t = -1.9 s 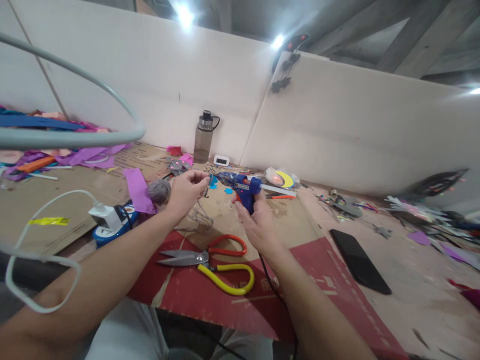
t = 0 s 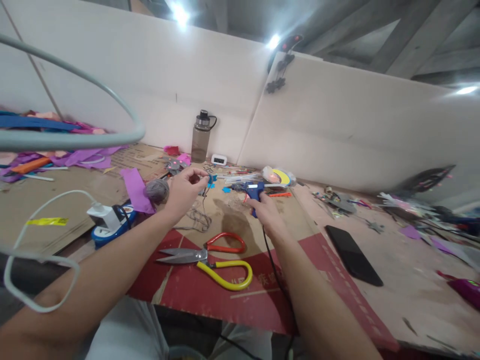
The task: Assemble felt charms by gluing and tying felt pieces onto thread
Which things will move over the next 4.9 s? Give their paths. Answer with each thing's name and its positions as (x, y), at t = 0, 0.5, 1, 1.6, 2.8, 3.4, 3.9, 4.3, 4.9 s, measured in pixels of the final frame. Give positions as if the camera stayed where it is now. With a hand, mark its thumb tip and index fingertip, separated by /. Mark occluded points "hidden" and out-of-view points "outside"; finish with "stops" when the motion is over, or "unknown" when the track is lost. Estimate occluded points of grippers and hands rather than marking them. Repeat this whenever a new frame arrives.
blue felt charm on thread: (211, 179) (221, 187) (224, 195) (227, 196) (225, 198) (224, 200) (228, 203) (226, 207) (224, 205)
left hand: (208, 177)/(207, 177) (214, 188)/(217, 187) (222, 194)/(222, 190) (227, 194)/(225, 194) (226, 194)/(224, 194) (225, 196)/(222, 196) (230, 194)/(227, 200) stops
right hand: (246, 198)/(248, 200) (235, 195)/(243, 194) (229, 195)/(229, 195) (231, 193)/(230, 198) (229, 196)/(229, 204) (227, 197)/(227, 194) (231, 198)/(231, 201) (229, 201)/(231, 204) (229, 199)/(226, 202)

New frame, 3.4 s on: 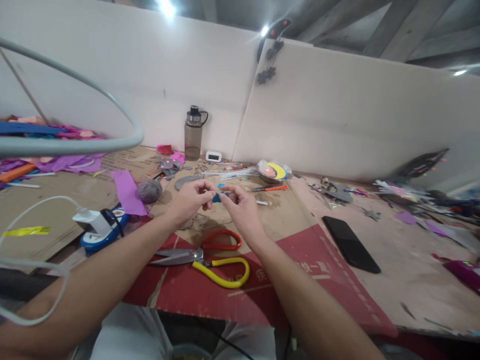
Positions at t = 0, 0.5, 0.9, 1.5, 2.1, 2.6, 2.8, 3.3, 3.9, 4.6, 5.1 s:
blue hot glue gun: hidden hidden hidden hidden hidden (245, 208) (245, 208) (241, 201) (240, 180) (232, 184) (232, 184)
blue felt charm on thread: (217, 198) (222, 201) (219, 205) (218, 202) (219, 201) (195, 173) (184, 163) (197, 174) (201, 174) stops
left hand: (217, 193)/(215, 194) (222, 192)/(220, 198) (223, 194)/(219, 200) (224, 192)/(221, 197) (224, 193)/(219, 195) (194, 169)/(190, 170) (182, 162)/(181, 162) (196, 171)/(191, 171) (199, 173)/(196, 174) stops
right hand: (220, 194)/(220, 192) (224, 195)/(225, 198) (222, 198)/(224, 201) (222, 197)/(220, 199) (223, 195)/(223, 196) (204, 218)/(199, 223) (208, 212)/(213, 218) (241, 206)/(247, 210) (232, 194)/(231, 187) (225, 198)/(226, 194) (225, 198)/(225, 191)

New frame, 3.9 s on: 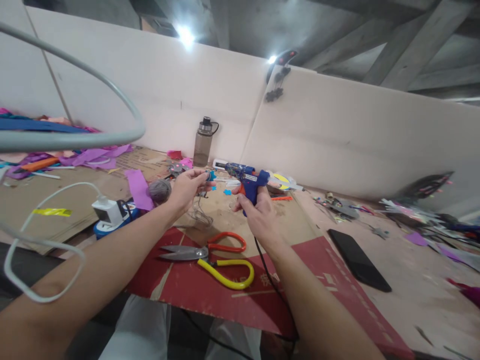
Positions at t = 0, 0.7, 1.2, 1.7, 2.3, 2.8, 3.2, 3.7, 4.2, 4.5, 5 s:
blue hot glue gun: (250, 180) (241, 184) (242, 184) (242, 185) (242, 185) (241, 186) (241, 186) (241, 186) (241, 186) (244, 184) (252, 189)
right hand: (241, 193)/(240, 187) (233, 197)/(234, 195) (234, 197)/(234, 192) (234, 197)/(234, 194) (234, 198)/(234, 193) (233, 199)/(232, 194) (233, 199)/(233, 193) (233, 199)/(233, 192) (234, 198)/(233, 191) (235, 197)/(235, 193) (244, 197)/(245, 197)

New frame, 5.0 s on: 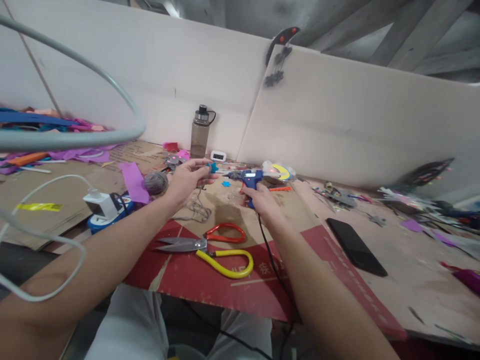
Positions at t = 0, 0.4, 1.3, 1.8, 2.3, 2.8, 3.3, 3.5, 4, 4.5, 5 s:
blue hot glue gun: (250, 179) (242, 199) hidden hidden hidden hidden hidden hidden hidden hidden hidden
blue felt charm on thread: (213, 168) (217, 173) (225, 179) (226, 182) (228, 182) (228, 181) (229, 181) (227, 182) (227, 180) (223, 181) (223, 182)
left hand: (212, 167)/(211, 164) (214, 172)/(215, 170) (226, 182)/(224, 180) (227, 180)/(225, 179) (229, 180)/(227, 181) (227, 180)/(226, 181) (229, 181)/(227, 183) (228, 180)/(225, 180) (227, 179)/(224, 178) stops
right hand: (242, 188)/(243, 188) (241, 190)/(249, 197) (225, 183)/(229, 181) (232, 179)/(229, 185) (231, 181)/(228, 187) (228, 181)/(227, 189) (230, 182)/(228, 190) (229, 182)/(227, 188) (229, 181)/(226, 189) (226, 183)/(227, 187) (229, 184)/(226, 182)

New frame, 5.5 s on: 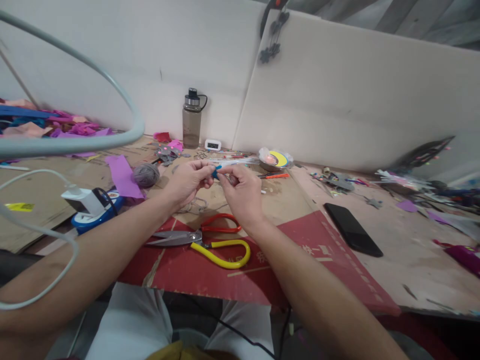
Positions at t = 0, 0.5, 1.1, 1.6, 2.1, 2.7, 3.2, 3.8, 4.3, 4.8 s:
blue felt charm on thread: (215, 173) (218, 175) (220, 178) (218, 182) (219, 182) (217, 182) (217, 182) (219, 184) (221, 181) (219, 185)
left hand: (219, 167)/(215, 170) (218, 172)/(216, 171) (218, 175)/(218, 175) (219, 178)/(218, 181) (220, 178)/(218, 182) (218, 178)/(217, 181) (218, 176)/(216, 180) (222, 179)/(220, 182) (219, 180)/(223, 178) (223, 178)/(220, 182)
right hand: (221, 174)/(217, 174) (223, 171)/(223, 173) (224, 172)/(223, 175) (222, 176)/(223, 181) stops

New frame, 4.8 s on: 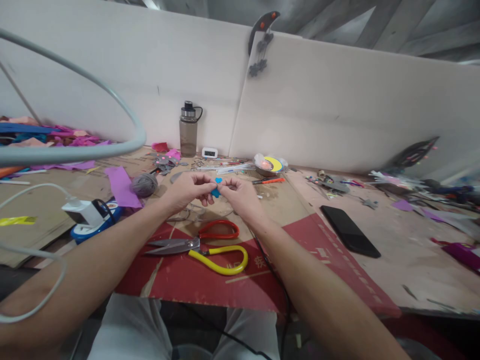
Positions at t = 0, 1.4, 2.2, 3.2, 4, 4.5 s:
right hand: (217, 186)/(220, 190) (220, 185)/(220, 186) (217, 185)/(218, 183) (220, 183)/(221, 189) (226, 185)/(227, 178) (220, 187)/(223, 183)

